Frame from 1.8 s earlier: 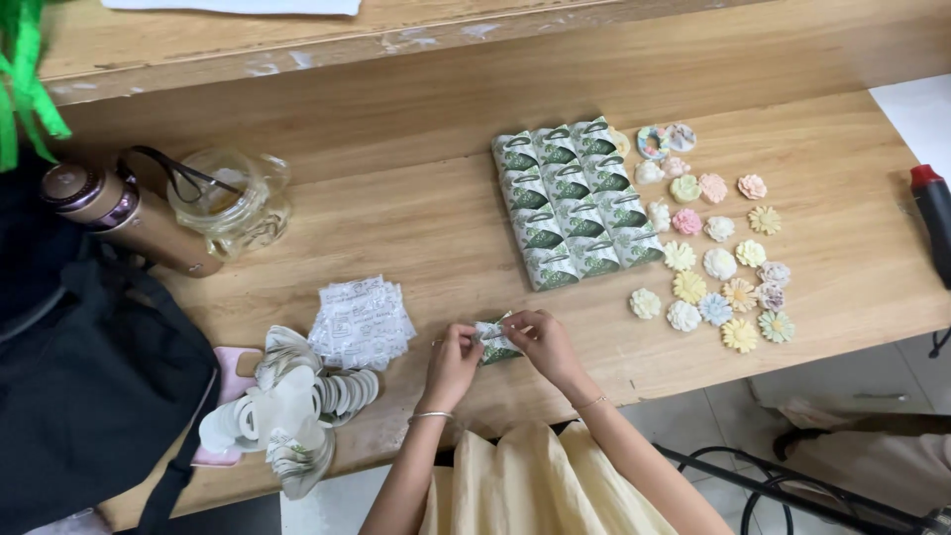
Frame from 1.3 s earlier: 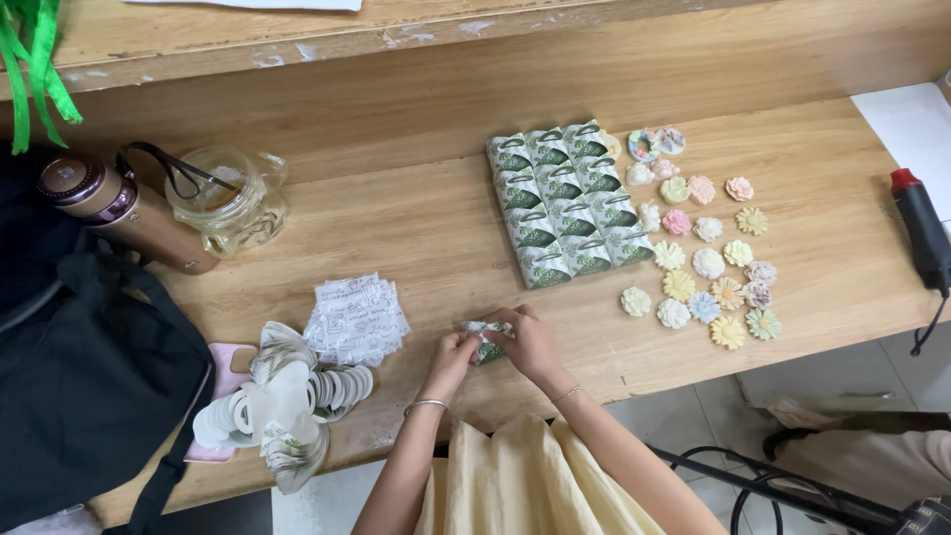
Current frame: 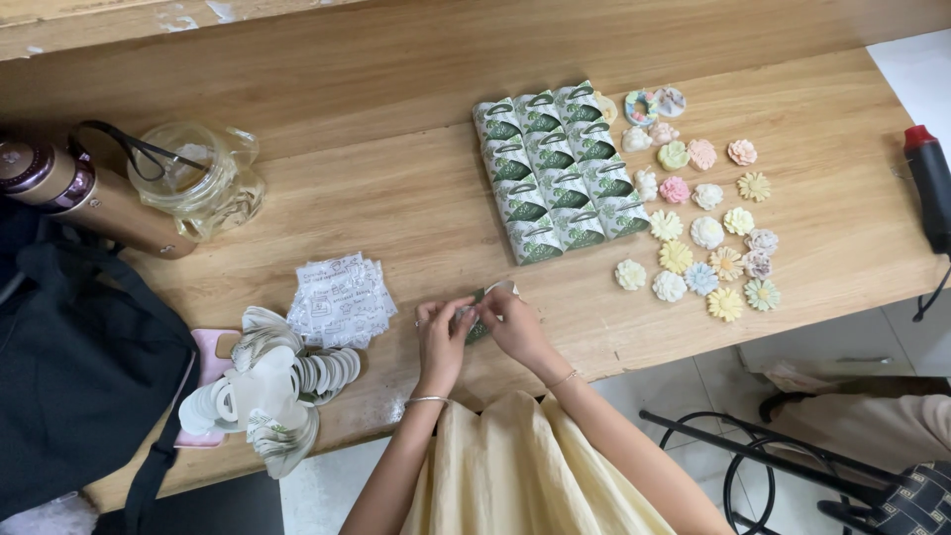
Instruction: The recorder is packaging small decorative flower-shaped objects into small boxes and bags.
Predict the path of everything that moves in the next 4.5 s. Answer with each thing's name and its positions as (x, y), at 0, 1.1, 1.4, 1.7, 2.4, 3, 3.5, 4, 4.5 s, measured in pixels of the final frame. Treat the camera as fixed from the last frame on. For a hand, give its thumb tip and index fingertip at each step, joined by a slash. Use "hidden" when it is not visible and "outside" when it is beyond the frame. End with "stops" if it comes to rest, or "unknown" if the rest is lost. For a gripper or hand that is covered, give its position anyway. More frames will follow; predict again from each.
yellow daisy-shaped ornament: hidden (485, 299) (486, 309) (479, 295) (477, 307) (454, 278) (474, 283) (517, 261) (497, 271)
small printed plastic bag: hidden (490, 321) (489, 316) (486, 289) (495, 301) (466, 267) (489, 276) (418, 278) (460, 363)
left hand: (474, 313)/(466, 295) (450, 328)/(439, 295) (490, 316)/(457, 259) (482, 302)/(475, 289) (481, 306)/(472, 293) (435, 277)/(428, 265) (453, 282)/(452, 266) (372, 286)/(371, 273) (502, 282)/(493, 256)
right hand: (480, 304)/(488, 302) (492, 311)/(497, 298) (504, 311)/(494, 294) (510, 292)/(496, 272) (518, 298)/(498, 274) (537, 267)/(510, 267) (505, 293)/(493, 271) (534, 266)/(525, 259) (526, 271)/(516, 270)

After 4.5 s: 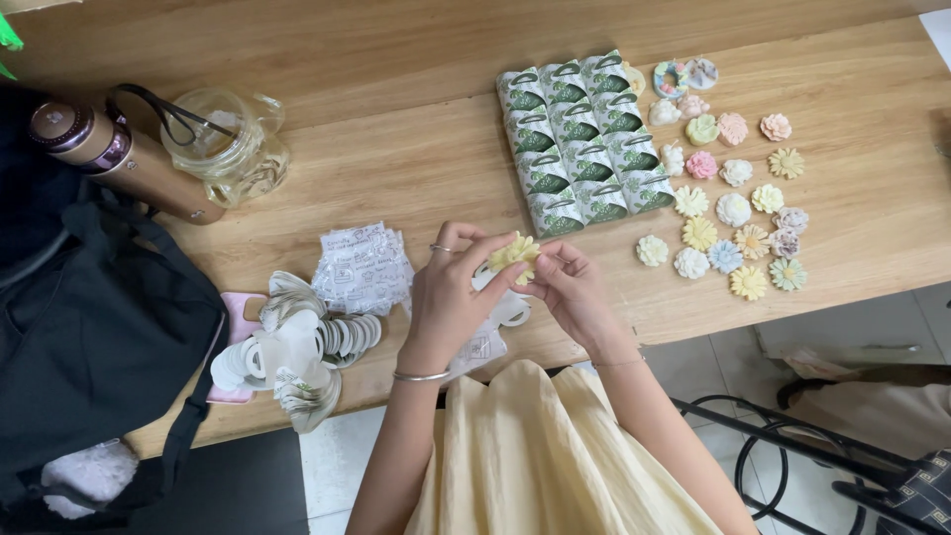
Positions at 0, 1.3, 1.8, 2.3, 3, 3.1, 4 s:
yellow daisy-shaped ornament: (516, 256) (517, 262) (500, 246) (494, 247) (497, 248) (499, 248) (527, 245)
small printed plastic bag: (475, 348) (485, 358) (477, 359) (446, 358) (443, 359) (446, 361) (456, 368)
left hand: (521, 267)/(512, 240) (538, 296)/(505, 230) (471, 236)/(508, 245) (457, 237)/(515, 245) (489, 259)/(498, 226) (494, 268)/(495, 230) (521, 304)/(469, 198)
right hand: (545, 256)/(535, 255) (555, 248)/(532, 244) (553, 245)/(519, 236) (542, 250)/(515, 230) (515, 286)/(529, 223) (513, 283)/(528, 232) (557, 253)/(545, 249)

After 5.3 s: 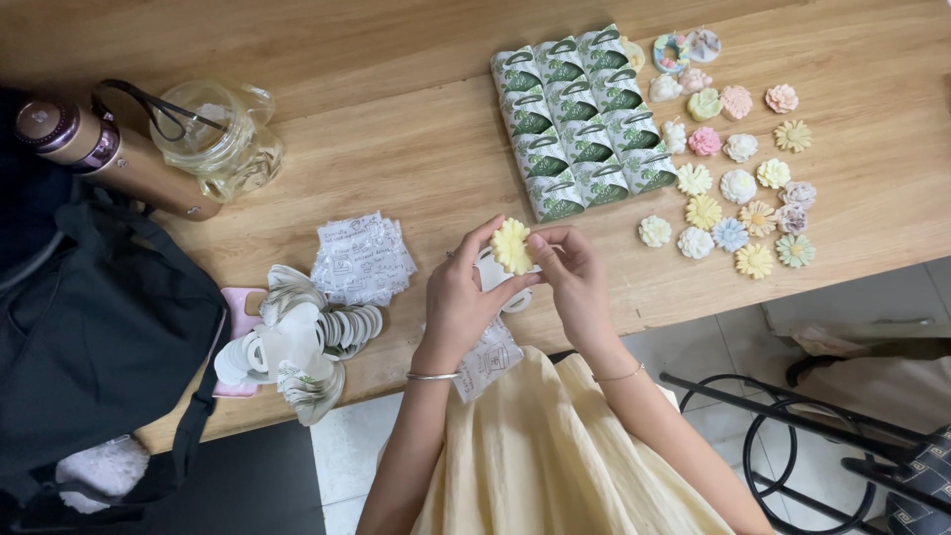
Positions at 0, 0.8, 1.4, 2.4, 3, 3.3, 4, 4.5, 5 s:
yellow daisy-shaped ornament: (513, 245) (516, 241) (515, 246) (556, 243) (696, 286) (684, 284) (705, 288) stops
small printed plastic bag: (486, 360) (474, 364) (472, 365) (479, 373) (430, 398) (435, 350) (527, 339) (483, 288) (390, 227)
left hand: (536, 280)/(498, 217) (489, 239)/(515, 250) (513, 254)/(518, 242) (524, 277)/(507, 244) (473, 333)/(480, 329) (447, 270)/(451, 285) (492, 330)/(481, 294) (394, 315)/(412, 310) (367, 274)/(348, 255)
right hand: (538, 242)/(531, 240) (533, 251)/(521, 228) (545, 246)/(535, 224) (597, 239)/(536, 243) (685, 293)/(722, 288) (677, 295)/(724, 280) (507, 309)/(508, 306) (479, 311)/(476, 285) (509, 273)/(509, 264)

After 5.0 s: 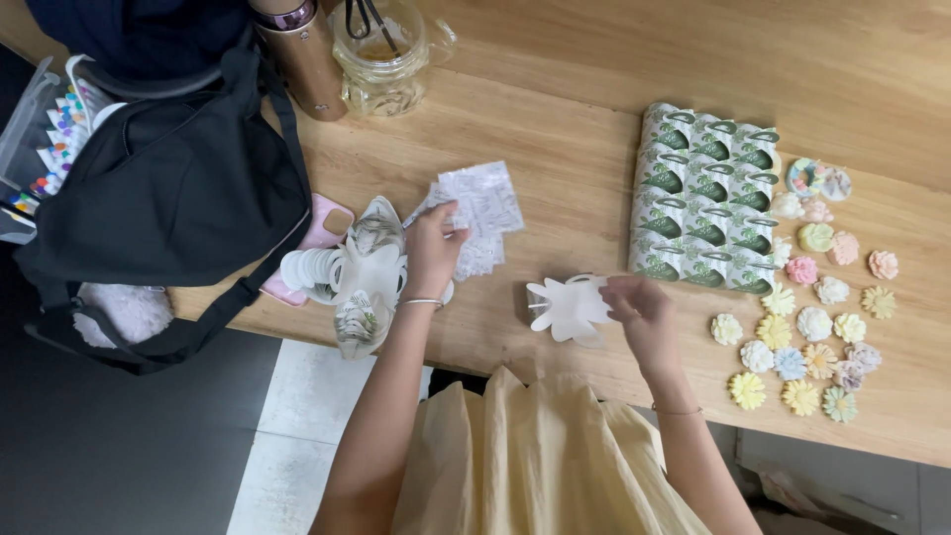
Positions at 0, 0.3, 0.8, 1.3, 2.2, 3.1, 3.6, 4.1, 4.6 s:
green leaf-print paper box: (571, 308) (580, 299) (511, 195) (341, 266) (400, 264) stops
green leaf-print paper box: (657, 257) (657, 257) (657, 257) (657, 257) (665, 252) (554, 286) (556, 287) (569, 289) (568, 288)
left hand: (471, 232)/(462, 207) (483, 249)/(470, 214) (356, 292)/(351, 277) (344, 309)/(296, 264) (400, 288)/(399, 275) (543, 285)/(537, 277) (552, 285)/(549, 286) (563, 284)/(562, 281) (564, 289)/(560, 287)
right hand: (609, 292)/(609, 283) (566, 353)/(557, 321) (500, 262)/(482, 241) (400, 308)/(383, 302) (691, 230)/(689, 215) (559, 288)/(567, 281) (564, 288)/(568, 268) (614, 285)/(614, 278) (577, 281)/(582, 289)

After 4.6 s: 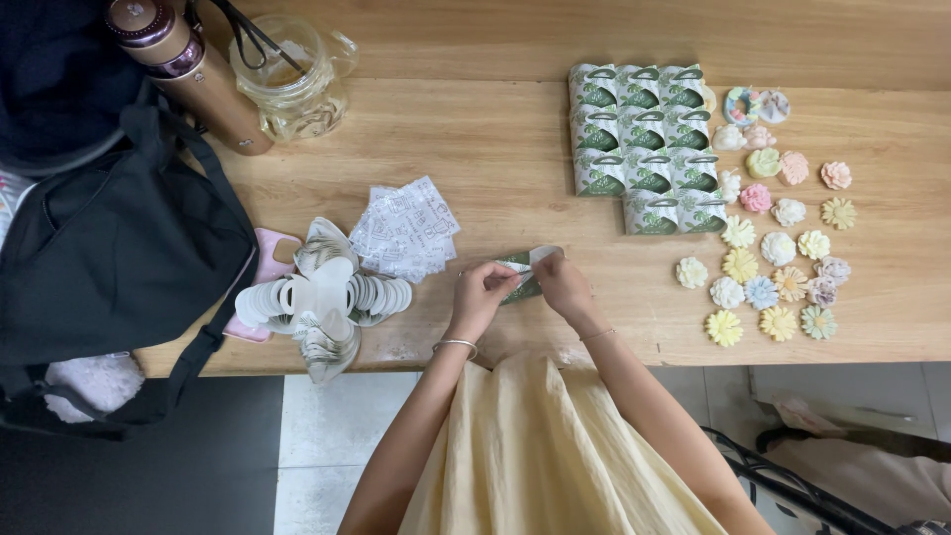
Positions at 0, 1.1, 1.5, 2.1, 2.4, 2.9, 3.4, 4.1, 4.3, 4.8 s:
green leaf-print paper box: (523, 275) (514, 294) (534, 302) stops
blue star-shaped ornament: hidden (509, 271) (517, 265) (511, 257) (512, 260) (493, 243) (503, 250) (532, 236) (545, 231) (545, 230)
small printed plastic bag: hidden (506, 273) (515, 267) (509, 259) (515, 263) (495, 245) (507, 250) (433, 231) (413, 232) (519, 222)
left hand: (517, 277)/(514, 275) (479, 297)/(476, 278) (515, 281)/(489, 232) (500, 247)/(496, 233) (498, 247)/(493, 236) (474, 239)/(456, 228) (485, 242)/(470, 225) (405, 230)/(368, 203) (388, 233)/(397, 217) (528, 253)/(514, 213)
right hand: (534, 265)/(541, 271) (505, 298)/(528, 270) (530, 282)/(540, 242) (538, 264)/(533, 231) (533, 271)/(519, 251) (551, 245)/(549, 246) (541, 264)/(527, 243) (562, 248)/(550, 236) (574, 248)/(567, 233) (575, 249)/(567, 230)

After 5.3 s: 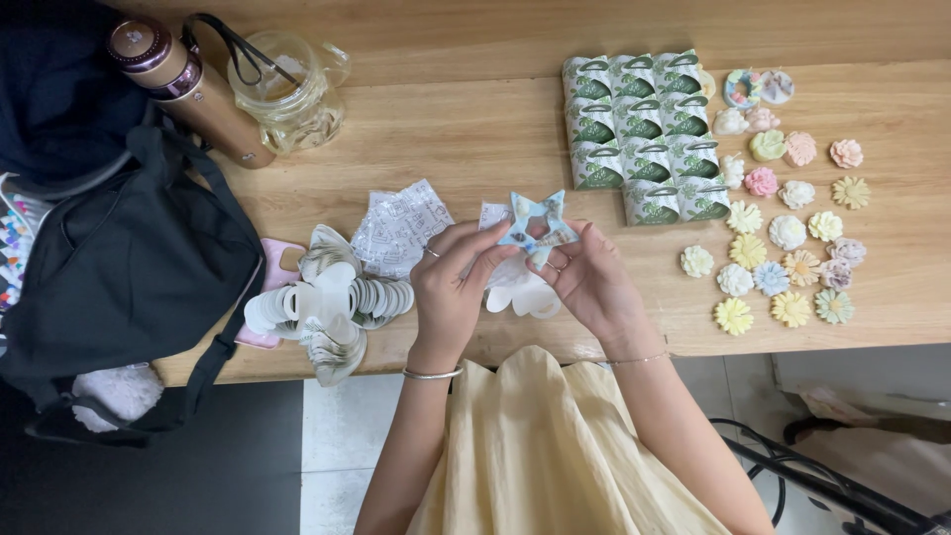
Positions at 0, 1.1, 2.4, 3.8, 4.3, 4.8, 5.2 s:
blue star-shaped ornament: (536, 227) (536, 231) (487, 213) (535, 250) (584, 229) (591, 224) (575, 237)
small printed plastic bag: (501, 238) (501, 241) (512, 246) (523, 195) (443, 238) (409, 219) (409, 227)
left hand: (511, 250)/(502, 224) (518, 254)/(506, 232) (464, 240)/(478, 226) (550, 275)/(526, 213) (429, 252)/(408, 220) (391, 239)/(394, 213) (437, 246)/(418, 213)
right hand: (592, 233)/(556, 223) (584, 231)/(551, 224) (555, 237)/(545, 193) (536, 279)/(532, 220) (642, 212)/(580, 229) (650, 213)/(591, 224) (638, 219)/(558, 208)

